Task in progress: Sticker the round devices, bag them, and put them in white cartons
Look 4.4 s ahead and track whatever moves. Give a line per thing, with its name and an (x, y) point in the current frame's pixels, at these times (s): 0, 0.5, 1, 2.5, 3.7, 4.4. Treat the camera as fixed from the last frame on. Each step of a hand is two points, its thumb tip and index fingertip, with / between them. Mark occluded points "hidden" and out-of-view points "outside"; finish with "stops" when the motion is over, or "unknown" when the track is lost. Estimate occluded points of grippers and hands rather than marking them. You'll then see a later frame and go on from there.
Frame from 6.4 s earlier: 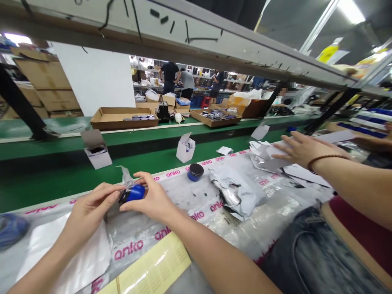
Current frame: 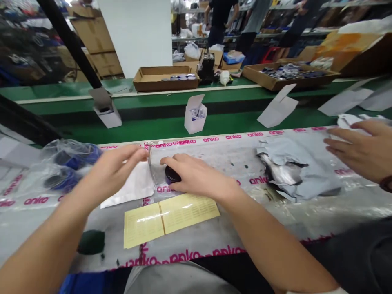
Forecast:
round blue and black device: (173, 174) (181, 172) (184, 176) (184, 176) (185, 187) (185, 187)
left hand: (142, 155)/(143, 163) (173, 184)/(171, 164) (187, 191)/(186, 164) (196, 218)/(202, 217) (184, 191)/(191, 176) (184, 191)/(190, 176)
right hand: (173, 183)/(163, 168) (177, 186)/(184, 171) (216, 194)/(214, 194) (218, 192)/(220, 198) (195, 188)/(193, 192) (195, 187)/(192, 191)

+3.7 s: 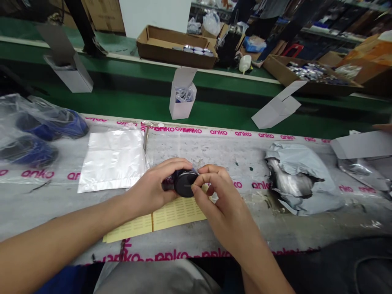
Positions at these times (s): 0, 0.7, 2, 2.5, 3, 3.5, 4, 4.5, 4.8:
round blue and black device: (184, 182) (183, 182) (185, 169) (196, 154) (196, 154) (196, 154) (199, 154) (198, 159) (206, 155)
clear plastic bag: hidden hidden hidden (113, 158) (113, 158) (110, 151) stops
left hand: (182, 186)/(194, 170) (183, 187)/(193, 170) (179, 181)/(187, 150) (128, 141)/(125, 133) (117, 128)/(116, 129) (109, 112)/(107, 110) (108, 108)/(103, 101) (110, 110)/(105, 101) (112, 111)/(106, 102)
right hand: (197, 186)/(194, 190) (197, 185)/(193, 189) (192, 179)/(195, 159) (197, 163)/(207, 137) (213, 151)/(216, 143) (196, 164)/(204, 140) (205, 166)/(206, 148) (199, 169)/(218, 152) (207, 166)/(229, 158)

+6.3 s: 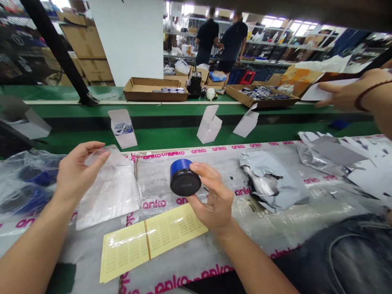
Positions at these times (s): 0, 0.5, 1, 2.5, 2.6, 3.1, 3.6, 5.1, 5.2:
round blue and black device: (185, 178) (182, 180) (180, 181) (173, 184) (173, 184) (173, 184) (173, 184) (157, 175) (159, 171)
clear plastic bag: (110, 186) (111, 186) (110, 185) (133, 163) (138, 161) (148, 164) (147, 169) (150, 158) (149, 154)
left hand: (109, 153)/(104, 146) (111, 153)/(105, 146) (109, 153)/(104, 145) (110, 155)/(103, 151) (116, 160)/(107, 147) (136, 172)/(126, 159) (130, 162)/(125, 164) (144, 173)/(144, 176) (145, 176)/(145, 178)
right hand: (189, 187)/(201, 179) (184, 187)/(196, 177) (182, 189)/(193, 177) (149, 164)/(160, 148) (156, 160)/(168, 146) (136, 178)/(135, 174) (168, 156)/(166, 153) (152, 186)/(162, 166) (152, 181)/(164, 163)

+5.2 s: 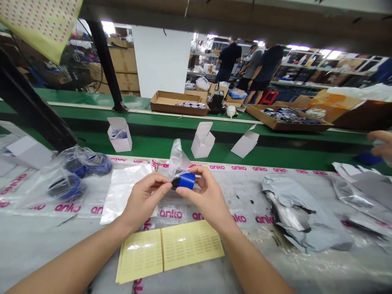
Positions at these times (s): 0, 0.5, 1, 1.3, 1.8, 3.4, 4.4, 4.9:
round blue and black device: (184, 181) (177, 178) (172, 187) (179, 186) (195, 126) hidden (173, 141) (173, 141)
clear plastic bag: (177, 163) (173, 170) (172, 190) (178, 184) (194, 124) hidden (173, 139) (173, 139)
bundle of yellow sticker sheets: (170, 248) (170, 248) (170, 248) (170, 248) (170, 248) (170, 248) (172, 248) (163, 237)
small white carton: (203, 143) (203, 143) (203, 143) (203, 143) (192, 143) (184, 145) (160, 141) (160, 141)
left hand: (170, 183)/(170, 185) (174, 186)/(172, 189) (168, 176)/(163, 178) (163, 169)/(160, 168) (197, 151)/(187, 132) (187, 131)/(184, 130) (146, 179)/(148, 166) (143, 169)/(143, 168)
right hand: (177, 189)/(188, 173) (176, 186)/(184, 177) (165, 211)/(175, 168) (176, 192)/(175, 180) (195, 133)/(195, 119) (190, 152)/(183, 142) (205, 236)/(201, 226) (196, 205)/(193, 198)

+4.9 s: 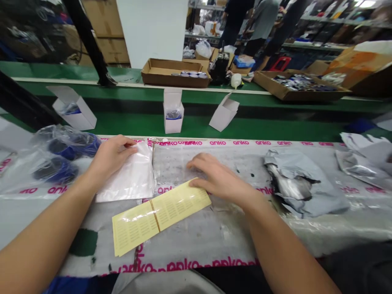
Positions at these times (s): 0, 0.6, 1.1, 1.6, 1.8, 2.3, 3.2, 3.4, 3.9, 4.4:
bundle of yellow sticker sheets: (160, 213) (158, 215) (163, 206) (158, 214) stops
blue round device in clear bag: (86, 145) (86, 145) (86, 145) (86, 145) (88, 145) (86, 147) (165, 172) (168, 172) (196, 153) (191, 161)
left hand: (137, 148)/(137, 147) (178, 198)/(186, 190) unknown
right hand: (195, 181)/(191, 175) (196, 190)/(193, 179) (199, 184)/(197, 178) (189, 179)/(183, 167) (190, 180)/(182, 167) (187, 181)/(183, 170) (160, 199)/(163, 154) (161, 194)/(165, 162) (187, 158)/(191, 142) (185, 166)/(188, 145)

